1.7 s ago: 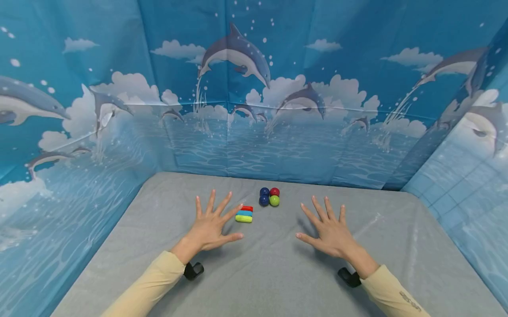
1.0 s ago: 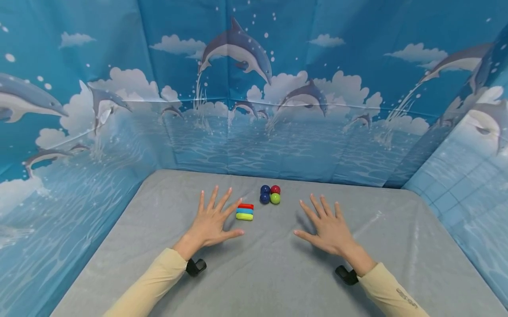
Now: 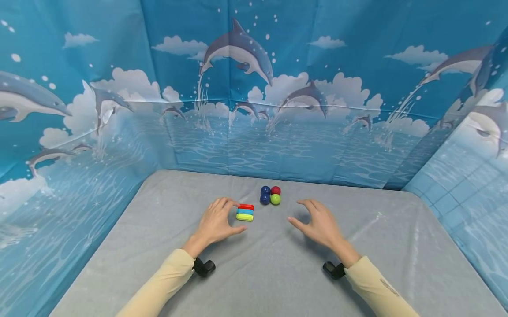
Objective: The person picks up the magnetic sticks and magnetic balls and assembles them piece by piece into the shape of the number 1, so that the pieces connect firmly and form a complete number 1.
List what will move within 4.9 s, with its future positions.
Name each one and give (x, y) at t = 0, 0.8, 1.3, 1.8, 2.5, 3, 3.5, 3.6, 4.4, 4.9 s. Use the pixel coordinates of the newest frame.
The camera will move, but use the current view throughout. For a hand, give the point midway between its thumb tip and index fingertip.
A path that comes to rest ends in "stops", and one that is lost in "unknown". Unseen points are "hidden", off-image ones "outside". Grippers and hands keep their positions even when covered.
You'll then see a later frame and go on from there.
right hand: (300, 210) (289, 203) (286, 201) (285, 201) (282, 200) (282, 199) (282, 199) (283, 199) (284, 201) (286, 202)

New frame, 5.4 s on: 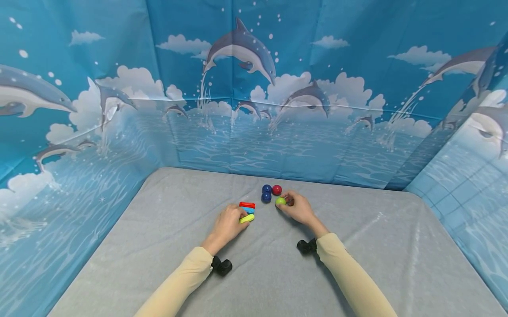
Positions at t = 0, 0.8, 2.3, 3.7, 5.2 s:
lime green magnetic stick: (247, 218) (249, 219) (259, 226) (266, 227) (274, 223)
left hand: (255, 220) (257, 221) (268, 229) (275, 230) (282, 227)

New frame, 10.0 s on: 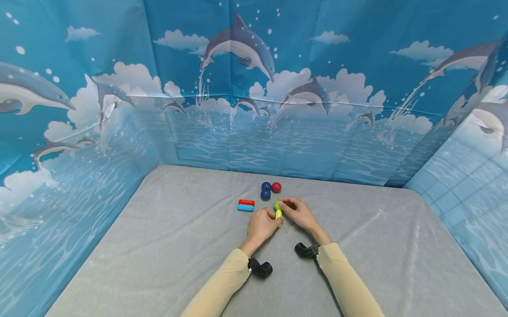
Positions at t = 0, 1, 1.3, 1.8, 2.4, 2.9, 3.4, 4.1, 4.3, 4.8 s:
left hand: (287, 219) (287, 218) (286, 218) (280, 207) (274, 190) (274, 192) stops

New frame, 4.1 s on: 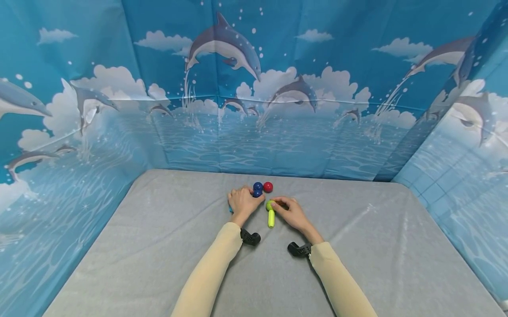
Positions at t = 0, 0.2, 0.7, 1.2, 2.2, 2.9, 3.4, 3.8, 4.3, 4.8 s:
dark blue magnetic ball: (257, 194) (257, 194) (256, 194) (255, 195) (256, 196) (259, 205) (259, 212) (259, 219) (261, 224) (262, 228)
left hand: (265, 194) (265, 195) (264, 196) (264, 196) (266, 195) (269, 204) (270, 213) (270, 219) (271, 224) (272, 228)

